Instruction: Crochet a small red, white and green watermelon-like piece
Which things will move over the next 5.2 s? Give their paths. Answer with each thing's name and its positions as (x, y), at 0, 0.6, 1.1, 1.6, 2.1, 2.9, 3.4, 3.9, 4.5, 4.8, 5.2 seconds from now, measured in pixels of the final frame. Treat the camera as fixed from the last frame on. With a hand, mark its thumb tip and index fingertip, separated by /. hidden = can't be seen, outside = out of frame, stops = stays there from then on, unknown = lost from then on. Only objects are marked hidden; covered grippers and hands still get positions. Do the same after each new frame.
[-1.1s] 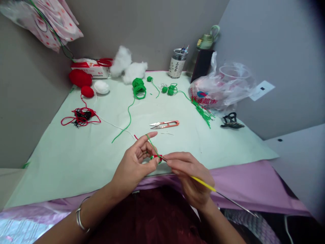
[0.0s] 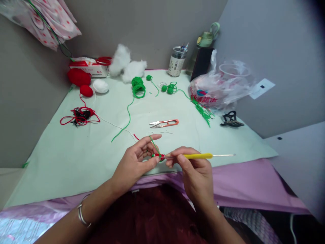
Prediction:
yellow-handled crochet hook: (198, 156) (198, 158) (207, 159) (204, 161) (204, 173) (203, 160) (205, 164) (205, 164) (203, 161) (204, 172) (205, 183)
left hand: (163, 157)/(162, 137) (166, 157)/(165, 141) (163, 149)/(162, 141) (164, 150)/(159, 149) (163, 151)/(158, 151) (165, 152)/(162, 148) (164, 152)/(160, 152) (163, 152)/(159, 151) (163, 153)/(159, 155) (166, 154)/(163, 155) (165, 152)/(166, 146)
right hand: (177, 154)/(172, 155) (174, 151)/(168, 151) (183, 150)/(177, 148) (179, 153)/(172, 153) (175, 160)/(167, 158) (178, 152)/(173, 151) (179, 156)/(173, 156) (179, 156)/(173, 156) (178, 156)/(172, 156) (176, 161)/(169, 159) (177, 161)/(170, 157)

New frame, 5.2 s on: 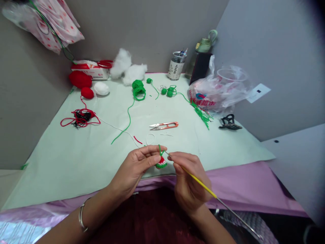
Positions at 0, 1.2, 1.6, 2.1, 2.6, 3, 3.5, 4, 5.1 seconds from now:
yellow-handled crochet hook: (204, 186) (200, 179) (197, 186) (213, 168) (202, 172) (202, 174) (203, 175) (200, 173) (177, 149)
left hand: (165, 155)/(166, 149) (164, 153)/(161, 154) (164, 154)/(160, 153) (166, 159)/(165, 154) (163, 156)/(159, 156) (162, 155)/(158, 155) (162, 155)/(158, 155) (163, 155)/(159, 155) (163, 157)/(160, 154)
right hand: (176, 164)/(169, 159) (173, 164)/(167, 160) (172, 164)/(164, 161) (186, 155)/(181, 153) (176, 162)/(170, 160) (176, 163)/(171, 160) (175, 164)/(170, 161) (174, 163)/(169, 159) (163, 154)/(166, 161)

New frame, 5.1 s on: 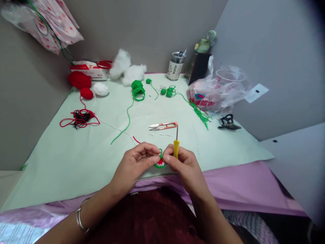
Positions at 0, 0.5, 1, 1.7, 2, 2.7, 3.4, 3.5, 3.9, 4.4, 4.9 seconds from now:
yellow-handled crochet hook: (176, 148) (185, 149) (200, 160) (199, 167) (194, 172) (187, 166) (189, 162) (189, 161) (181, 159) (187, 171) (195, 176)
left hand: (162, 157)/(160, 154) (159, 153)/(155, 155) (159, 153)/(157, 153) (159, 153)/(157, 155) (160, 154)/(157, 154) (162, 156)/(153, 155) (154, 154)/(153, 143) (157, 159)/(160, 157) (145, 145)/(147, 150) (157, 159)/(165, 152) (165, 158)/(165, 150)
right hand: (163, 154)/(165, 161) (182, 143)/(169, 156) (179, 155)/(175, 156) (176, 160)/(170, 158) (171, 163)/(167, 159) (162, 159)/(161, 157) (164, 160)/(167, 160) (166, 160)/(169, 160) (160, 163)/(163, 163) (161, 163)/(161, 166) (171, 159)/(163, 155)

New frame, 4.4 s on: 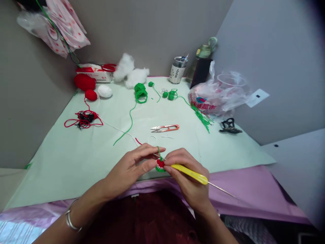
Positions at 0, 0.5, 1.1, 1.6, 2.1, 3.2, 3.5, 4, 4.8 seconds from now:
yellow-handled crochet hook: (190, 173) (197, 178) (198, 167) (197, 166) (198, 174) (200, 173) (198, 172) (182, 183) (196, 164)
small crocheted watermelon piece: (161, 165) (166, 164) (163, 161) (160, 161) (162, 161) (157, 158) stops
left hand: (160, 160)/(168, 154) (168, 160)/(168, 152) (164, 156)/(165, 153) (163, 154)/(162, 148) (165, 155)/(164, 148) (159, 151)/(159, 145) stops
right hand: (164, 165)/(164, 168) (173, 162)/(167, 157) (176, 157)/(170, 157) (175, 159)/(170, 158) (175, 160)/(169, 156) (175, 162)/(168, 160) (175, 163)/(167, 161) (165, 161)/(157, 156) (175, 157)/(168, 155)

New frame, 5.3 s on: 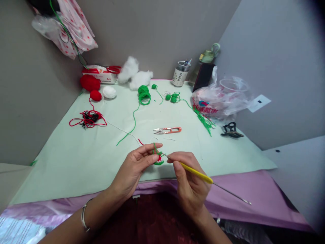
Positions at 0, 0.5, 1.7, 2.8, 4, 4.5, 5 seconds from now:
yellow-handled crochet hook: (197, 172) (196, 185) (205, 176) (201, 169) (200, 166) (200, 166) (193, 176)
small crocheted watermelon piece: (159, 159) (162, 162) (162, 160) (162, 162) (162, 163) (162, 163) (165, 164)
left hand: (162, 154)/(161, 145) (165, 156)/(163, 144) (164, 153)/(164, 142) (164, 154)/(165, 145) (165, 155)/(159, 156) (166, 155)/(160, 156) (169, 159)/(166, 144)

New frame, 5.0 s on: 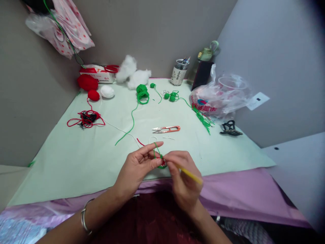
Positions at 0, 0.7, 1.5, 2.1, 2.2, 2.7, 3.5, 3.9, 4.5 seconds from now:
yellow-handled crochet hook: (191, 175) (193, 170) (181, 181) (174, 184) (187, 185) (193, 162) (189, 166) (191, 162) (189, 170)
small crocheted watermelon piece: (162, 163) (164, 163) (161, 162) (162, 158) (164, 159) (163, 158) (165, 155) (167, 157) (164, 159)
left hand: (166, 158)/(164, 143) (167, 159)/(165, 143) (166, 155)/(164, 141) (171, 153)/(165, 135) (170, 149)/(166, 134) (167, 150)/(164, 140) (163, 147)/(161, 144) (152, 149)/(149, 155) (161, 159)/(163, 141)
right hand: (168, 162)/(160, 159) (170, 157)/(164, 155) (166, 160)/(160, 154) (162, 163)/(162, 157) (169, 159)/(167, 153) (173, 153)/(167, 151) (168, 154)/(167, 153) (170, 153)/(171, 153) (167, 157)/(166, 157)

